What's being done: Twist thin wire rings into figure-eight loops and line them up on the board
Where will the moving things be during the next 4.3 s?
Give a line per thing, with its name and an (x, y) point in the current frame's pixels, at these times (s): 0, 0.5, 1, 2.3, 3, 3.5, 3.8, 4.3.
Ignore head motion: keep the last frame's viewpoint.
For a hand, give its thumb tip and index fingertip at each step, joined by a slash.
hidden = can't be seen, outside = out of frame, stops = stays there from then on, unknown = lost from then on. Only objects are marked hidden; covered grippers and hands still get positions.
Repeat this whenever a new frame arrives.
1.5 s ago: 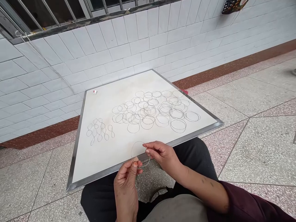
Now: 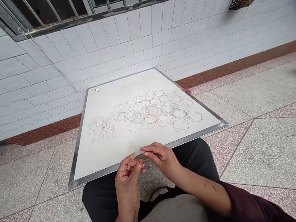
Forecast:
left hand: (139, 162)/(134, 157) (139, 161)/(135, 155) (142, 161)/(135, 148) (138, 158)/(131, 150) (135, 156)/(130, 150) (134, 157)/(126, 151) stops
right hand: (146, 153)/(140, 151) (146, 157)/(137, 154) (144, 162)/(139, 146) (142, 162)/(141, 156) (142, 162)/(137, 152) (141, 164)/(138, 155) (140, 165)/(136, 158) (139, 164)/(135, 155)

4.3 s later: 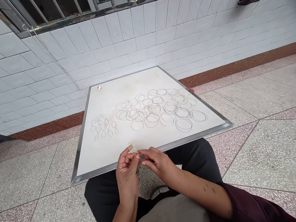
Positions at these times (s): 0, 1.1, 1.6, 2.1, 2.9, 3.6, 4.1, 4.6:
thin wire ring: (139, 155) (141, 155) (142, 155) (142, 160) (148, 164) (152, 174) (149, 167) (147, 168)
left hand: (137, 154)/(130, 147) (142, 157)/(136, 147) (143, 159)/(137, 148) (144, 163)/(139, 150) (148, 164)/(143, 150) (154, 170)/(150, 155) (150, 166)/(142, 151) (149, 169)/(139, 150)
right hand: (141, 162)/(137, 153) (147, 157)/(140, 153) (148, 157)/(141, 152) (148, 165)/(139, 156) (150, 166)/(143, 152) (152, 168)/(141, 157) (149, 163)/(139, 149) (145, 167)/(141, 159)

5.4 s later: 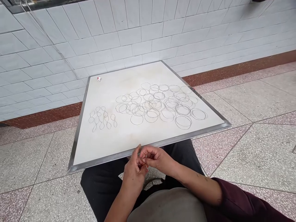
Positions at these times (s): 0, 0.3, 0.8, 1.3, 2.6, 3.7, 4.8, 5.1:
thin wire ring: (143, 162) (142, 161) (142, 161) (143, 160) (137, 155) stops
left hand: (146, 165)/(141, 146) (146, 164)/(142, 147) (147, 164)/(142, 147) (143, 156)/(136, 145) (136, 152)/(128, 146) (136, 151)/(131, 144) (137, 153)/(131, 145) (137, 154)/(131, 145)
right hand: (141, 162)/(142, 160) (140, 162)/(139, 160) (140, 160)/(141, 159) (145, 151)/(142, 146) (139, 164)/(138, 157) (139, 159)/(140, 155) (140, 158)/(139, 154) (141, 155)/(139, 153)

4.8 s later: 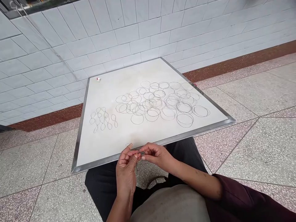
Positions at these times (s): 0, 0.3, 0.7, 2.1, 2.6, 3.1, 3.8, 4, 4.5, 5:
thin wire ring: (138, 154) (138, 155) (145, 160) (143, 159) stops
left hand: (138, 153)/(132, 145) (138, 154)/(132, 146) (146, 160)/(140, 148) (144, 157)/(137, 147) (143, 158)/(138, 148) (139, 157)/(134, 148) (143, 158)/(136, 148) stops
right hand: (141, 159)/(140, 154) (142, 155)/(140, 153) (145, 160)/(140, 157) (142, 158)/(143, 158) (143, 158)/(141, 157) (142, 161)/(142, 159) (142, 159)/(141, 158) (142, 159)/(142, 158) (144, 162)/(143, 161) (143, 160)/(141, 159)

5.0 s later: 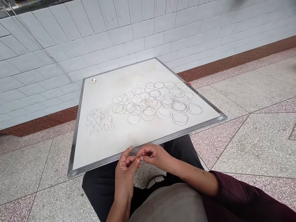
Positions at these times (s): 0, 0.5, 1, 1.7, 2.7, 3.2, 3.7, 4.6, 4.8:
right hand: (140, 159)/(138, 159) (140, 158)/(138, 152) (139, 159)/(138, 159) (141, 155)/(137, 157) (141, 158)/(134, 148) (143, 164)/(133, 148) (142, 165)/(135, 151) (143, 158)/(135, 150) (142, 155)/(136, 152)

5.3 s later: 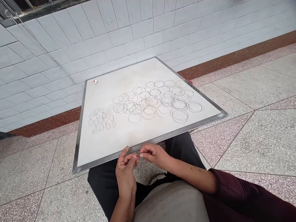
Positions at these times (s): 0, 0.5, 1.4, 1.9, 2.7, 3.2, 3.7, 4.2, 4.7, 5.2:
thin wire ring: (138, 155) (138, 155) (138, 154) (138, 154) (139, 162) (143, 162) (138, 162) (134, 159) stops
left hand: (135, 153)/(128, 146) (137, 155)/(131, 148) (137, 156)/(131, 150) (137, 157)/(131, 151) (139, 159)/(134, 150) (142, 163)/(136, 151) (142, 161)/(134, 152) (137, 157)/(131, 150) stops
right hand: (139, 155)/(142, 157) (139, 157)/(141, 156) (143, 154)/(141, 157) (142, 155)/(141, 159) (139, 164)/(136, 160) (141, 163)/(139, 160) (137, 163)/(139, 160) (133, 159)/(137, 157) (137, 157)/(136, 156) (137, 156)/(135, 154)

